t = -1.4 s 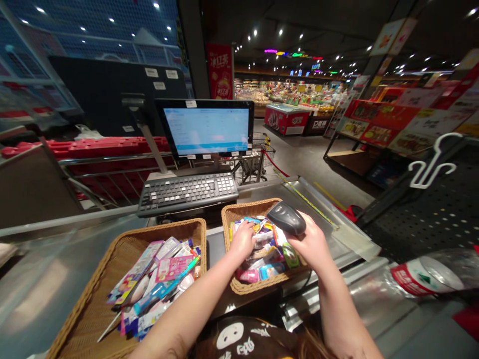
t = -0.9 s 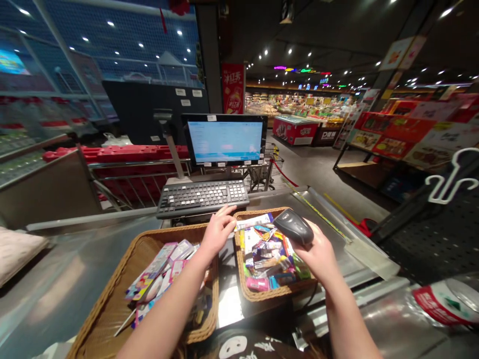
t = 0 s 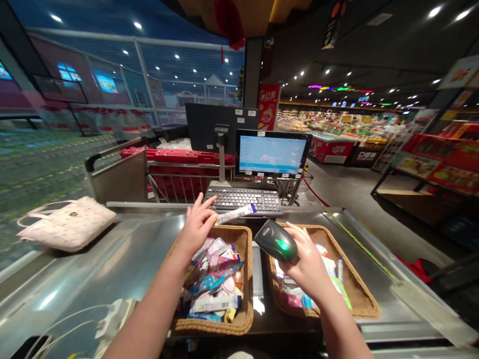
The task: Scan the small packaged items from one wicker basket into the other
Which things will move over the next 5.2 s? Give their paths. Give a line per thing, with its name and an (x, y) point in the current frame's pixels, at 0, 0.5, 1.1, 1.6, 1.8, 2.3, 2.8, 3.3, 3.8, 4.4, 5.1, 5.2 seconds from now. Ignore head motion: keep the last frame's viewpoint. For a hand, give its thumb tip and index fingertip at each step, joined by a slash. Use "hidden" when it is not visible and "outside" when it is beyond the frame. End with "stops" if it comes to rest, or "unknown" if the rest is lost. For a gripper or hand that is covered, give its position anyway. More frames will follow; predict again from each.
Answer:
black handheld barcode scanner: (276, 241) (268, 242) (251, 244) (241, 248) (252, 246) (317, 242) (352, 247) (361, 247) (357, 247) (355, 247) (323, 223) (309, 218)
long white packet with dark blue tip: (237, 212) (219, 218) (192, 243) (191, 253) (191, 253) hidden hidden hidden hidden hidden hidden hidden
short white packet with dark blue band: hidden hidden hidden hidden hidden hidden hidden hidden (276, 256) (279, 249) (262, 212) (254, 207)
left hand: (216, 215)/(216, 223) (200, 221)/(201, 229) (178, 246)/(182, 254) (178, 262)/(181, 262) (186, 255)/(189, 253) (255, 248)/(255, 245) (309, 263)/(305, 253) (307, 266)/(308, 261) (292, 254)/(295, 254) (292, 245)/(293, 245) (258, 215)/(257, 217) (246, 211)/(246, 213)
right hand: (284, 259)/(274, 242) (275, 259)/(266, 245) (257, 260)/(249, 247) (249, 264)/(241, 249) (258, 262)/(252, 248) (318, 257)/(317, 241) (354, 262)/(353, 247) (363, 264)/(361, 248) (360, 263)/(357, 246) (358, 264)/(356, 246) (324, 239)/(322, 225) (311, 235)/(308, 219)

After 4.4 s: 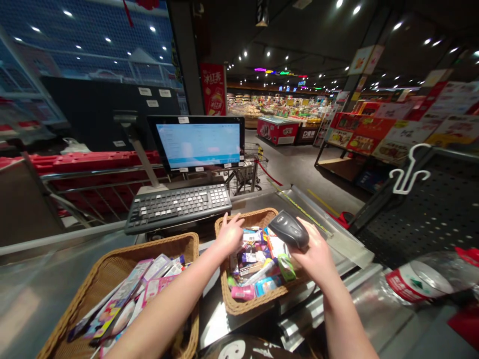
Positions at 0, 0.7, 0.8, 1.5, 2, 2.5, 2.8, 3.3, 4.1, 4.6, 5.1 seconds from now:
black handheld barcode scanner: (288, 229) (252, 218) (236, 217) (180, 247) (179, 253) (174, 260) (164, 266) (162, 270) (267, 232) (294, 227) (294, 224)
short white packet with dark blue band: (241, 240) (215, 210) (205, 206) (170, 208) (171, 212) (159, 241) (152, 269) (157, 268) stops
left hand: (241, 239)/(242, 240) (187, 225)/(186, 228) (169, 224)/(168, 227) (101, 242)/(103, 241) (100, 247)/(101, 248) (103, 282)/(102, 284) (101, 311)/(102, 311) (101, 331)/(103, 329) (214, 267)/(214, 261) (255, 248)/(252, 248) (247, 242)/(249, 244)
right hand: (291, 245)/(289, 229) (255, 234)/(252, 220) (240, 235)/(235, 219) (190, 265)/(179, 251) (190, 271)/(178, 256) (185, 277)/(173, 265) (176, 283)/(164, 273) (172, 289)/(161, 274) (269, 250)/(267, 229) (296, 244)/(294, 227) (297, 240)/(294, 226)

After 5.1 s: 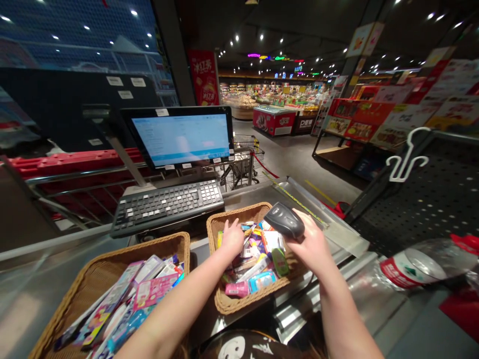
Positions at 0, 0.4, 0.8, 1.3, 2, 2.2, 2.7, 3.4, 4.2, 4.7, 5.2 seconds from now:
black handheld barcode scanner: (284, 220) (276, 220) (257, 216) (219, 213) (190, 232) (188, 233) (181, 239) (166, 253) (165, 261) (173, 260) (243, 234)
small yellow-orange packaged item: (222, 238) (236, 229) (222, 218) (187, 205) (161, 203) (157, 204) (147, 211) (138, 225) (161, 274) (161, 289) (161, 289)
left hand: (240, 239)/(243, 240) (229, 232)/(231, 238) (202, 227)/(204, 232) (158, 220)/(163, 225) (125, 226)/(133, 229) (121, 228)/(130, 231) (107, 237)/(117, 239) (93, 257)/(103, 260) (123, 299)/(131, 302) (136, 308)/(132, 319) (153, 289)/(153, 286)
right hand: (288, 236)/(284, 222) (280, 235)/(276, 220) (261, 233)/(258, 217) (222, 229)/(218, 215) (199, 249)/(190, 234) (197, 251)/(187, 236) (192, 258)/(179, 243) (176, 270)/(165, 255) (175, 279)/(164, 265) (180, 276)/(172, 261) (243, 251)/(245, 231)

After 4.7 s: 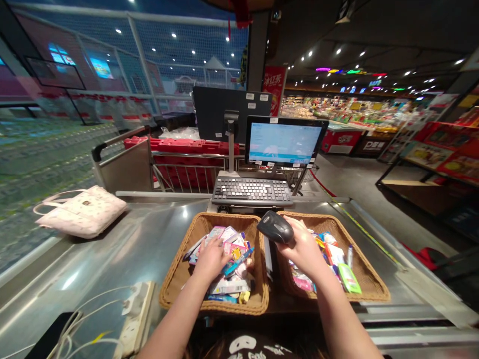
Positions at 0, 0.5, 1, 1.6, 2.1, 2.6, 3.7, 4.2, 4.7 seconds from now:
black handheld barcode scanner: (276, 228) (333, 230) (376, 237) (396, 244) (392, 244) (395, 246) (331, 206) (294, 204) (288, 210)
lime green packaged item: (349, 278) (349, 278) (349, 278) (349, 278) (353, 278) (351, 263) (275, 185) (253, 179) (250, 182)
left hand: (229, 254)/(225, 261) (243, 246)/(240, 245) (313, 259)/(312, 256) (341, 266)/(345, 269) (346, 277)/(345, 269) (342, 264)/(343, 261) (264, 189)/(267, 188) (242, 186)/(245, 184) (238, 188)/(241, 186)
right hand: (281, 242)/(275, 228) (334, 244)/(334, 228) (375, 252)/(375, 236) (393, 257)/(393, 242) (390, 256)/(390, 241) (394, 259)/(392, 244) (333, 221)/(330, 206) (297, 218)/(291, 205) (292, 225)/(285, 212)

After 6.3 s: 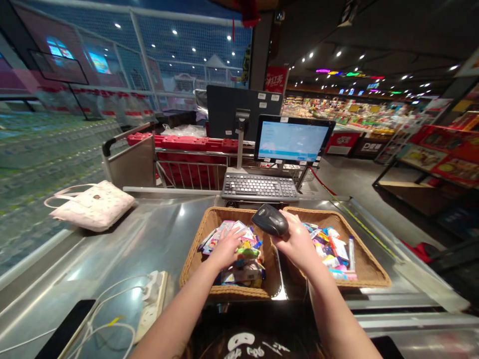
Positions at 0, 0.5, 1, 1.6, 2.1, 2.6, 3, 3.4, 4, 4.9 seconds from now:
black handheld barcode scanner: (270, 220) (289, 228) (366, 237) (406, 236) (413, 236) (406, 232) (403, 231) (385, 218) (326, 209) (293, 215)
light blue packaged item: (329, 272) (329, 272) (329, 272) (329, 272) (334, 269) (331, 261) (327, 248) (318, 218) (279, 189) (255, 190)
left hand: (241, 255)/(241, 256) (244, 252)/(245, 250) (258, 246)/(259, 241) (333, 273)/(325, 261) (330, 274)/(326, 268) (328, 275)/(327, 263) (323, 252)/(322, 250) (311, 219)/(314, 219) (271, 194)/(274, 192) (247, 195)/(249, 195)
right hand: (275, 235)/(269, 224) (290, 242)/(288, 226) (358, 249)/(365, 234) (398, 249)/(404, 232) (407, 248)/(409, 231) (401, 245)/(401, 231) (401, 245)/(399, 230) (382, 232)/(383, 216) (332, 223)/(325, 210) (301, 230)/(292, 216)

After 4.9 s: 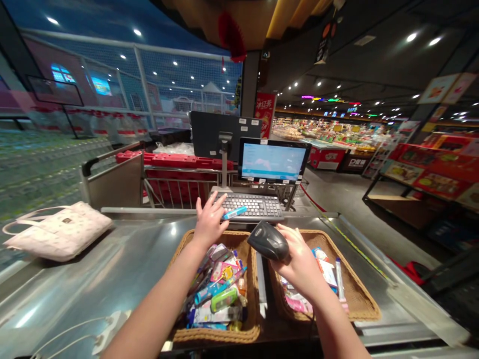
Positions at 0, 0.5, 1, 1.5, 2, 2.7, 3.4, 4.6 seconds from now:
black handheld barcode scanner: (269, 241) (263, 246) (262, 249) (277, 252) (320, 245) (351, 245) (356, 245) (363, 247)
light blue packaged item: (235, 212) (232, 232) (236, 252) (240, 261) (243, 258) stops
left hand: (225, 219)/(227, 219) (223, 238)/(224, 239) (233, 258)/(230, 259) (235, 257)/(234, 259) (256, 246)/(255, 244) (303, 276)/(303, 266) (292, 248)/(292, 252) (304, 281)/(303, 276)
right hand: (278, 259)/(268, 243) (271, 263)/(263, 248) (270, 267)/(262, 253) (286, 270)/(276, 252) (325, 263)/(322, 244) (352, 259)/(350, 243) (359, 258)/(356, 241) (365, 261)/(363, 244)

